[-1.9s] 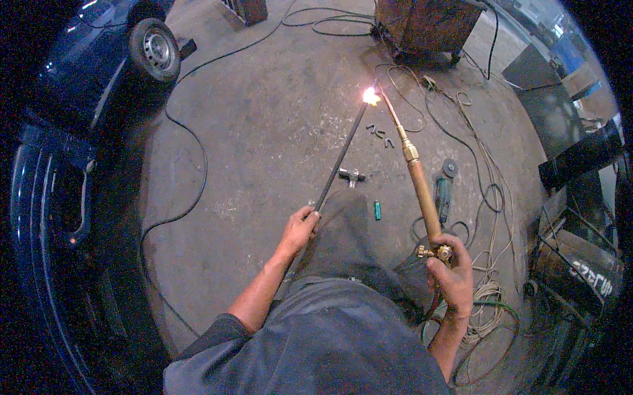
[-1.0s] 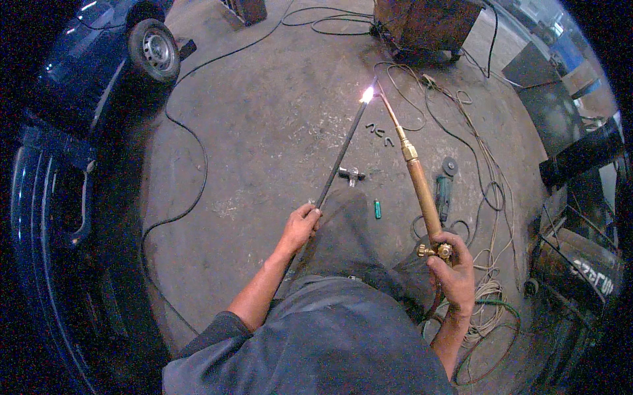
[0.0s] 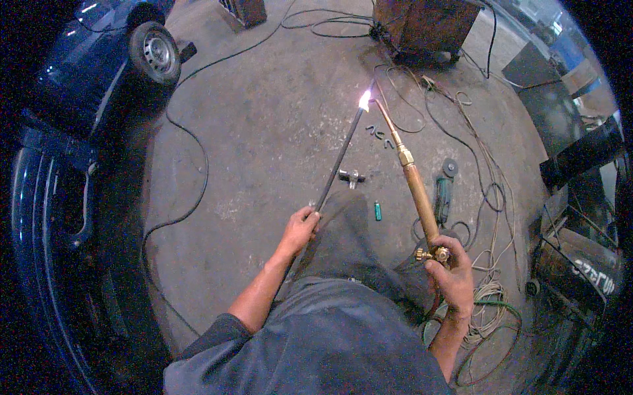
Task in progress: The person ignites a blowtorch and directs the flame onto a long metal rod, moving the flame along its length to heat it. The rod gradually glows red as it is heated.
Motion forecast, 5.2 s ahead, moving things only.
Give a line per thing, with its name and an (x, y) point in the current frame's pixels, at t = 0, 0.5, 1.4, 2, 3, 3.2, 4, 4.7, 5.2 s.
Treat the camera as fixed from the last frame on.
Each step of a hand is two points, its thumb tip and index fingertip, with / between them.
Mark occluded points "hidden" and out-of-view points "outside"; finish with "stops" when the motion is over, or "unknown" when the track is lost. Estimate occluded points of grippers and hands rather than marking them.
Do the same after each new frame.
brass gas torch: (410, 172) (412, 172) (412, 172) (413, 172) (412, 170) (412, 170) (412, 171) (424, 169) (421, 173)
right hand: (428, 264)/(434, 243) (426, 263)/(433, 242) (427, 263)/(434, 242) (428, 261)/(435, 241) (428, 260)/(433, 241) (427, 260)/(434, 240) (426, 260)/(435, 239) (423, 259)/(442, 230) (423, 256)/(439, 236)

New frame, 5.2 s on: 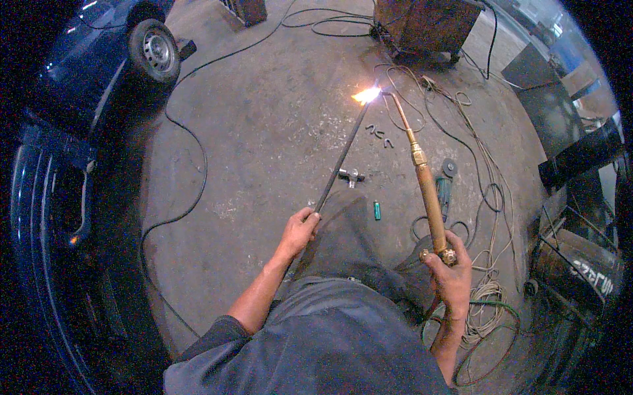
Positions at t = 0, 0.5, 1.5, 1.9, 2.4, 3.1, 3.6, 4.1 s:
right hand: (426, 255)/(441, 236) (428, 259)/(445, 233) (438, 262)/(446, 227) stops

